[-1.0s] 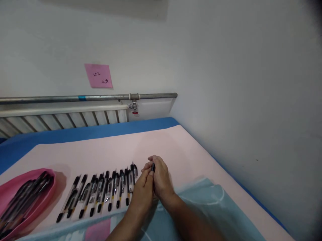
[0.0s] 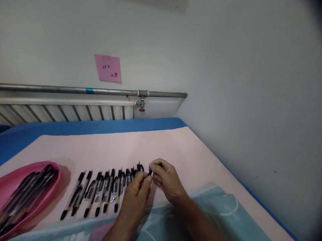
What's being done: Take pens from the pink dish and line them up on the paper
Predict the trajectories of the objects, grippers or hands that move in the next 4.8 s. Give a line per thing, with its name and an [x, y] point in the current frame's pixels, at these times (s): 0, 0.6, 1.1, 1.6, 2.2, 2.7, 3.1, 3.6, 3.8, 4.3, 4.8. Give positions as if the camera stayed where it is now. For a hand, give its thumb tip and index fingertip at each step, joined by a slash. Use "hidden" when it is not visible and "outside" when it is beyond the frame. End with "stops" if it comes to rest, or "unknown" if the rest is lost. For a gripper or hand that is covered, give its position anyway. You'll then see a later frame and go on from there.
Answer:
black pen with clear barrel: [149, 174] [152, 175] [151, 175] [149, 173] [150, 174] [152, 175] [155, 182] [141, 176] [138, 174] [138, 172] [145, 184]
black and clear pen cap: [160, 165] [164, 164] [164, 166] [164, 167] [165, 168] [169, 163] [182, 159] [171, 155] [168, 156] [159, 160] [155, 178]
thin black ink refill: hidden hidden hidden hidden hidden [155, 166] [164, 167] [158, 168] [156, 169] [149, 173] [150, 169]
left hand: [154, 176]/[151, 184] [155, 174]/[155, 185] [153, 176]/[153, 185] [151, 173]/[152, 183] [152, 174]/[152, 184] [153, 175]/[154, 186] [157, 182]/[156, 193] [144, 175]/[142, 184] [142, 173]/[138, 182] [144, 172]/[143, 177] [144, 171]/[144, 174]
right hand: [151, 164]/[153, 168] [153, 163]/[157, 168] [152, 164]/[154, 168] [151, 164]/[149, 166] [151, 164]/[152, 167] [157, 160]/[157, 161] [171, 151]/[171, 153] [164, 151]/[166, 152] unknown

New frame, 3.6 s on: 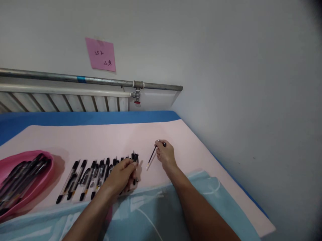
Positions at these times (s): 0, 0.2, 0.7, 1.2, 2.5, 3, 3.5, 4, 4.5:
black pen with clear barrel: [135, 163] [132, 160] [132, 159] [138, 169] [149, 168] [147, 171] [150, 173] [146, 169] [142, 171]
black and clear pen cap: [164, 144] [161, 145] [153, 148] [148, 164] [153, 162] [150, 163] [152, 165] [150, 162] [148, 159]
thin black ink refill: [151, 156] [149, 157] [143, 160] [144, 155] [140, 158] [140, 157] [144, 158] [145, 156] [145, 155]
left hand: [138, 162]/[136, 169] [136, 160]/[133, 168] [138, 159]/[137, 163] [138, 157]/[138, 160] [132, 164]/[134, 165] stops

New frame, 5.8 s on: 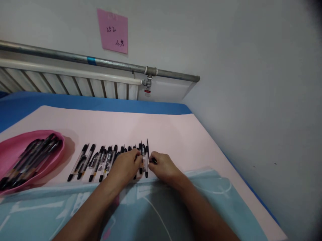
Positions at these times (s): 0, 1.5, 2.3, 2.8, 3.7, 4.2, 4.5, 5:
black pen with clear barrel: hidden hidden hidden hidden hidden [37, 150] [36, 144] [159, 154]
black and clear pen cap: hidden hidden hidden hidden hidden hidden [42, 135] [164, 143]
left hand: [140, 155]/[141, 157] [140, 156]/[141, 158] [140, 158]/[140, 160] [140, 157]/[139, 161] [106, 137]/[108, 136] [38, 154]/[40, 151] [45, 143]/[49, 145] [164, 148]/[162, 155]
right hand: [151, 161]/[150, 162] [154, 163]/[148, 162] [152, 163]/[152, 167] [155, 159]/[151, 150] [151, 149]/[150, 150] [150, 149]/[149, 150] [151, 149]/[150, 150] [172, 141]/[159, 143]

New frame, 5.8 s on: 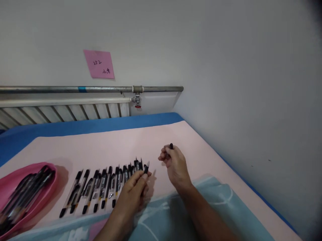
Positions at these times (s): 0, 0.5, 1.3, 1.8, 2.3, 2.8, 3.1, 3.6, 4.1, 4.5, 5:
black pen with clear barrel: [146, 171] [141, 171] [141, 179] [143, 174] [142, 171] stops
black and clear pen cap: [171, 147] [153, 163] [155, 161] [155, 163] [157, 160] [156, 161] [152, 161] [150, 162] [151, 162] [153, 161] [154, 158]
left hand: [149, 172]/[151, 176] [145, 172]/[146, 175] [144, 172]/[145, 181] [145, 176]/[147, 183] [142, 171]/[146, 180] [143, 172]/[146, 181] [144, 172]/[145, 183] [144, 172]/[145, 184] [145, 171]/[146, 183] stops
right hand: [165, 148]/[165, 149] [142, 162]/[147, 166] [145, 162]/[146, 165] [143, 163]/[149, 168] [146, 159]/[145, 162] [144, 160]/[145, 165] [144, 163]/[144, 166] [143, 163]/[148, 166] [143, 164]/[147, 166] [143, 164]/[146, 165] [146, 161]/[147, 162]

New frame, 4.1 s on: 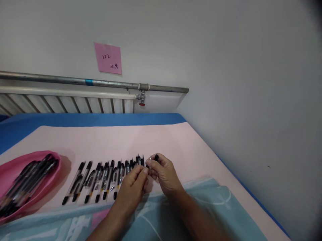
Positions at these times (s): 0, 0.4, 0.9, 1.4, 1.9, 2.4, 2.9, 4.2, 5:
black pen with clear barrel: [147, 167] [148, 167] [149, 167] [148, 168] [151, 172] [143, 173] [140, 186] [147, 172] [147, 172]
black and clear pen cap: [156, 158] [158, 157] [159, 155] [169, 149] [172, 149] [175, 145] [161, 156] [158, 149] [156, 152]
thin black ink refill: hidden hidden hidden [150, 162] [158, 160] [168, 166] [153, 181] [159, 168] [154, 168]
left hand: [149, 167]/[149, 178] [150, 167]/[149, 178] [150, 167]/[151, 178] [149, 167]/[151, 176] [153, 170]/[153, 180] [146, 165]/[148, 174] [148, 168]/[151, 175] [132, 159]/[135, 163] [135, 161]/[136, 169]
right hand: [148, 160]/[151, 162] [148, 160]/[150, 161] [151, 157]/[152, 159] [161, 149]/[161, 152] [165, 149]/[166, 151] [169, 147]/[171, 149] [153, 158]/[155, 161] [156, 151]/[156, 154] [153, 154]/[155, 157]

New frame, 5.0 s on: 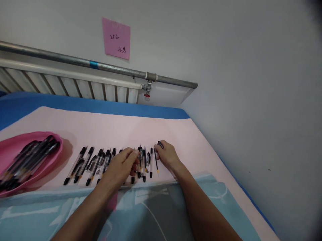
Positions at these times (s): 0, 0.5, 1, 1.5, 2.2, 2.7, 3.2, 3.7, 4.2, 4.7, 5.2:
black and clear pen cap: [160, 144] [157, 147] [162, 158] [162, 168] [156, 162] stops
black pen with clear barrel: hidden hidden hidden hidden hidden hidden [32, 151] [32, 150] [146, 158] [159, 154] [149, 154]
black and clear pen cap: hidden hidden hidden hidden hidden hidden hidden hidden [150, 148] [162, 145] [178, 141]
left hand: [140, 150]/[140, 159] [140, 151]/[139, 161] [140, 152]/[139, 162] [140, 154]/[139, 161] [137, 154]/[137, 159] [75, 132]/[77, 133] [38, 154]/[41, 152] [41, 152]/[39, 151] [150, 156]/[148, 161] [160, 153]/[160, 150] [154, 154]/[152, 157]
right hand: [156, 146]/[158, 150] [152, 148]/[155, 152] [161, 159]/[160, 164] [162, 171]/[162, 176] [159, 162]/[155, 160] [160, 155]/[157, 158] [160, 153]/[159, 156] [160, 154]/[159, 158] [161, 146]/[150, 148] [162, 144]/[156, 148] [174, 140]/[175, 139]

